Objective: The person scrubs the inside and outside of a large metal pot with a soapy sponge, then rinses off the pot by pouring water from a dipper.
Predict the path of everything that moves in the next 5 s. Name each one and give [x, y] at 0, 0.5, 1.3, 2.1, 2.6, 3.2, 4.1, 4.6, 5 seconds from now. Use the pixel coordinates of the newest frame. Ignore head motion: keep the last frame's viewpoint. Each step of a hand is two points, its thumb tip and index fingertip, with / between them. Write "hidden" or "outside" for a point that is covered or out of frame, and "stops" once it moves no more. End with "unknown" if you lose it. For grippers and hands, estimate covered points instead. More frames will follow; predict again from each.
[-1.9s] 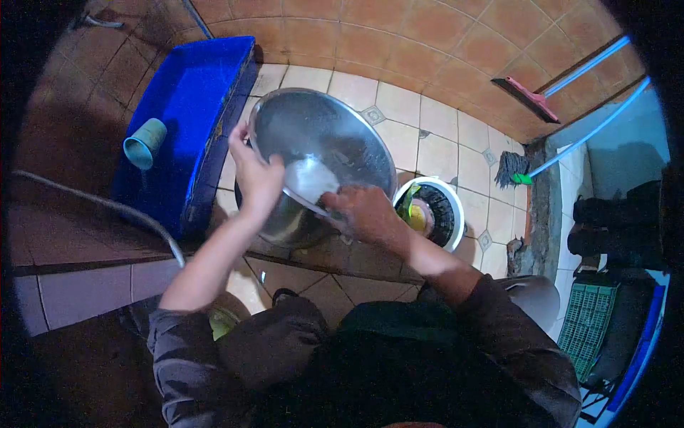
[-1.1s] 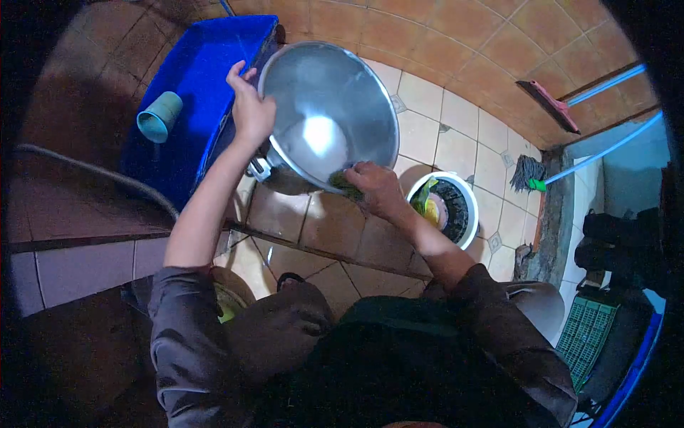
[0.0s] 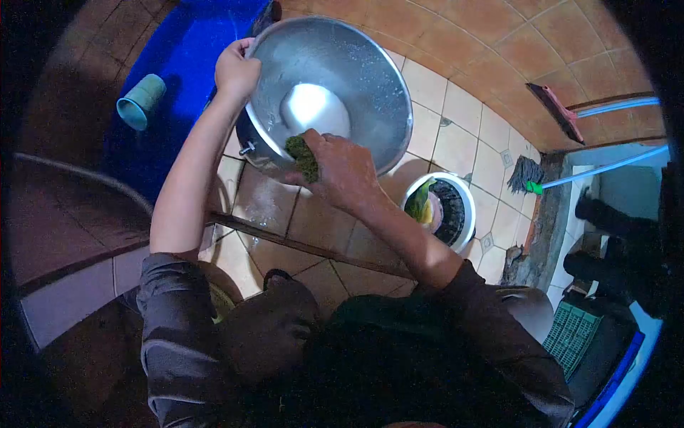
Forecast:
large metal pot: [325, 102] [330, 113] [336, 133] [343, 129] [357, 131] [359, 145] [361, 132] [363, 139] [360, 138]
green sponge with steel scourer: [303, 158] [363, 171] [294, 182] [336, 98] [346, 108] [360, 122] [360, 95] [360, 79] [326, 200]
left hand: [251, 65]/[255, 43] [271, 54]/[283, 34] [288, 84]/[307, 55] [310, 78]/[332, 54] [322, 83]/[331, 59] [325, 90]/[342, 64] [341, 63]/[335, 54] [332, 72]/[343, 56] [318, 80]/[326, 61]
right hand: [306, 172]/[314, 149] [353, 165]/[360, 158] [286, 180]/[294, 158] [327, 107]/[323, 98] [281, 123]/[275, 118] [352, 121]/[348, 112] [325, 90]/[305, 88] [381, 99]/[365, 93] [323, 196]/[323, 180]

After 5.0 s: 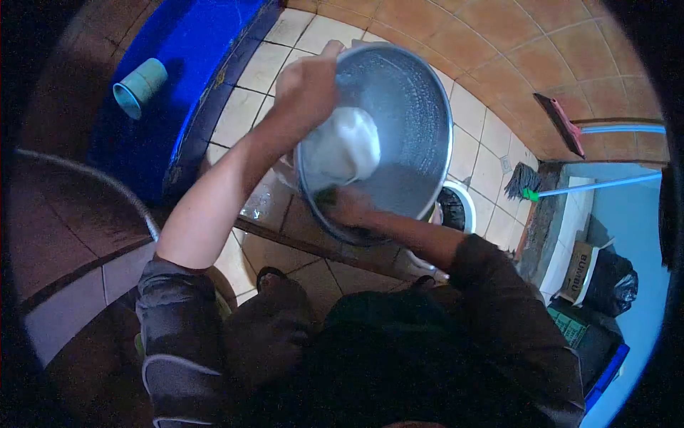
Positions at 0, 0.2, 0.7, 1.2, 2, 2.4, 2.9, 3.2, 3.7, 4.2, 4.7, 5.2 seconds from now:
large metal pot: [372, 143] [377, 149] [367, 165] [374, 152] [366, 153] [339, 141] [343, 149] [332, 139] [379, 158] [397, 165] [424, 167] [397, 170]
green sponge with steel scourer: [326, 200] [341, 162] [367, 99] [315, 189] [356, 82] [387, 185] [387, 211] [448, 142] [493, 137] [412, 206] [444, 163] [403, 158]
left hand: [331, 76]/[341, 57] [335, 77]/[349, 58] [347, 100]/[371, 71] [336, 89]/[345, 66] [311, 88]/[319, 67] [258, 97]/[263, 69] [270, 88]/[273, 64] [272, 68]/[273, 47] [425, 198]/[423, 168] [415, 193]/[411, 178] [449, 170]/[430, 160] [404, 220]/[402, 202]
right hand: [324, 197]/[324, 179] [293, 121]/[278, 123] [377, 103]/[356, 99] [306, 188]/[304, 182] [378, 97]/[365, 88] [380, 187]/[395, 165] [380, 217]/[391, 194] [452, 141]/[438, 135] [501, 133]/[484, 136] [418, 201]/[407, 197] [438, 167]/[453, 151] [415, 143]/[405, 142]

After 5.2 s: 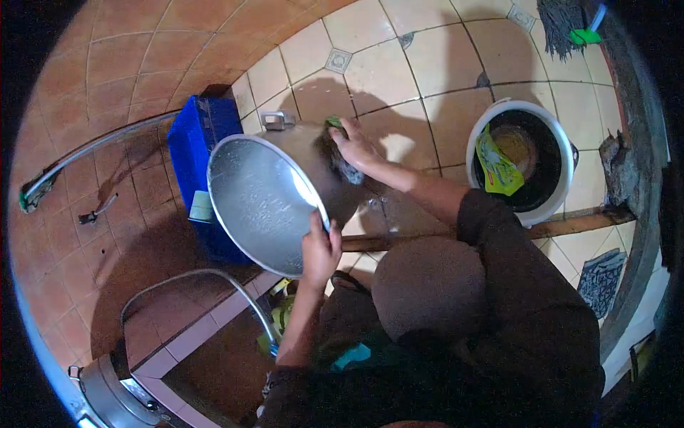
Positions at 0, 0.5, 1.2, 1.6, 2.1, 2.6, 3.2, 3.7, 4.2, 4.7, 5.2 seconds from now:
large metal pot: [284, 198] [276, 205] [290, 215] [282, 212] [282, 211] [284, 206] [288, 210] [296, 201] [290, 197] [284, 179] [290, 189]
green sponge with steel scourer: [339, 146] [299, 173] [287, 142] [281, 140] [304, 143] [334, 176] [355, 143] [394, 120] [417, 59] stops
white bucket with dark interior: [519, 162] [519, 162] [519, 162] [519, 162] [519, 162] [519, 162] [519, 162] [519, 162] [519, 162] [495, 112] [426, 36]
left hand: [334, 224]/[321, 210] [317, 214]/[287, 185] [341, 259]/[325, 220] [328, 224]/[311, 197] [333, 242]/[320, 219] [331, 231]/[311, 194] [332, 216]/[310, 193] [331, 256]/[329, 241] [321, 268]/[316, 244] [238, 214]/[217, 206] [229, 179]/[226, 178]
right hand: [329, 129]/[338, 125] [301, 180]/[298, 157] [277, 153]/[276, 133] [277, 156]/[269, 131] [287, 144]/[293, 127] [317, 174]/[321, 155] [340, 139]/[341, 126] [378, 119]/[379, 102] [527, 149]/[538, 140] [527, 143]/[535, 134] [351, 167]/[378, 147]

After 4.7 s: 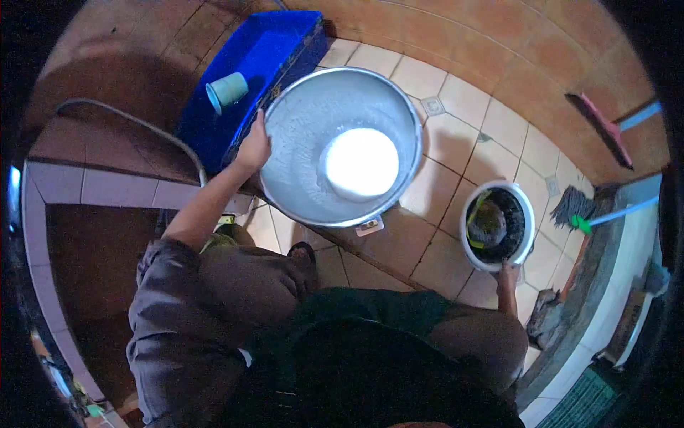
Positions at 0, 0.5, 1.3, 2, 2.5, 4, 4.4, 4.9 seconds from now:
large metal pot: [341, 148] [367, 161] [447, 219] [454, 223] [482, 254] [348, 156] [291, 127] [307, 124]
white bucket with dark interior: [497, 226] [512, 158] stops
light blue plastic dipper: [227, 92] [227, 92] [227, 92] [227, 92] [227, 92] [227, 92] [227, 92] [208, 99]
left hand: [271, 136]/[262, 112] [317, 103]/[313, 99] [472, 148]/[469, 146] [423, 170]/[431, 174] [461, 169]/[460, 187] [287, 146]/[319, 161] [255, 120]/[247, 115] [204, 110]/[197, 110]
right hand: [505, 257]/[511, 255] [436, 188]/[447, 190] [457, 211]/[456, 214] [488, 270]/[487, 258] [508, 325]/[504, 311] [337, 137]/[351, 142] [325, 100]/[327, 105] [353, 99]/[351, 98]

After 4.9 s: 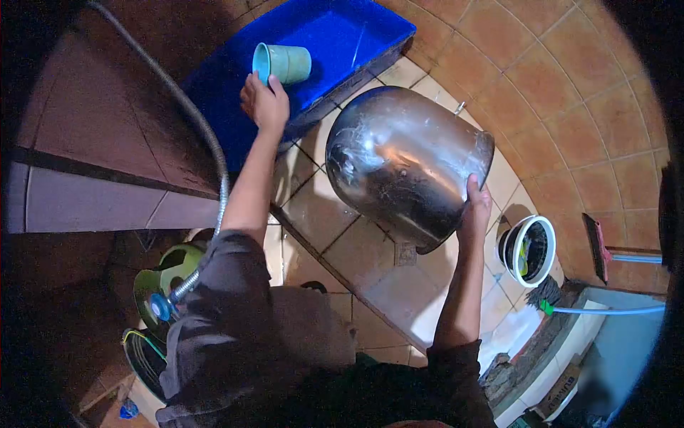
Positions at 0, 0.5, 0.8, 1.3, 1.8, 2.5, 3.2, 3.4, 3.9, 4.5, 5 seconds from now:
large metal pot: [406, 167] [411, 168] [411, 169] [409, 171] [405, 171] [410, 169] [405, 172] [403, 168] [400, 167] [406, 165] [420, 155]
light blue plastic dipper: [282, 64] [314, 56] [316, 57] [322, 39] [415, 53] [410, 37] [460, 63] [464, 67] [469, 70] [363, 33] [329, 73]
left hand: [274, 76]/[262, 70] [295, 92]/[272, 85] [296, 90]/[289, 86] [314, 75]/[305, 83] [381, 106]/[366, 95] [379, 111]/[364, 103] [357, 139]/[352, 112] [359, 144]/[345, 124] [346, 122]/[346, 109] [396, 141]/[401, 117] [394, 170]/[394, 139]
right hand: [474, 175]/[464, 167] [477, 186]/[467, 179] [475, 187]/[470, 187] [425, 121]/[434, 114] [418, 110]/[430, 97] [424, 87]/[418, 96] [463, 96]/[447, 93] [466, 100]/[451, 98] [469, 103]/[451, 102] [355, 46]/[367, 60] [298, 86]/[305, 87]

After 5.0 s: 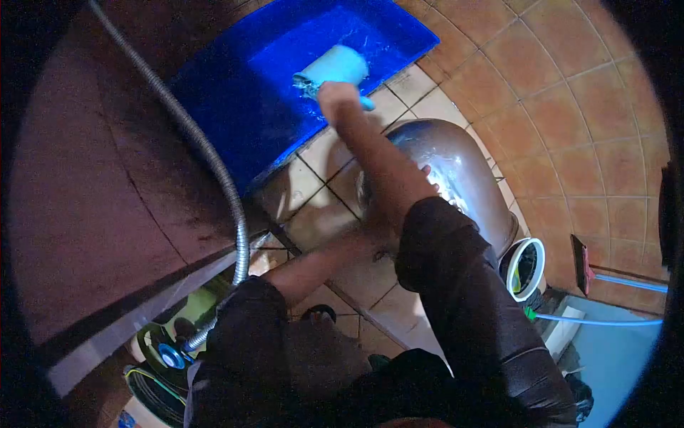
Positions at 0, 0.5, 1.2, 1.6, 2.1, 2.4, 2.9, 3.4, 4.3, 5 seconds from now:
large metal pot: [444, 187] [435, 208] [437, 201] stops
light blue plastic dipper: [333, 73] [371, 44] [487, 53] [502, 61] [525, 66] [537, 71] [544, 83] [579, 142] [588, 176] [569, 168]
left hand: [427, 210]/[430, 178] [407, 169]/[400, 141] [429, 156]/[425, 141] [421, 153]/[420, 135] [465, 168]/[467, 133] [466, 150]/[459, 132] [477, 186]/[476, 173] [492, 249]/[505, 232] [429, 286]/[458, 278] [442, 300]/[469, 262]
right hand: [319, 96]/[326, 97] [400, 62]/[394, 91] [492, 88]/[483, 103] [506, 95]/[495, 105] [522, 95]/[511, 105] [530, 95]/[518, 103] [534, 110]/[520, 113] [566, 167]/[551, 166] [561, 189]/[557, 182] [548, 190]/[544, 179]

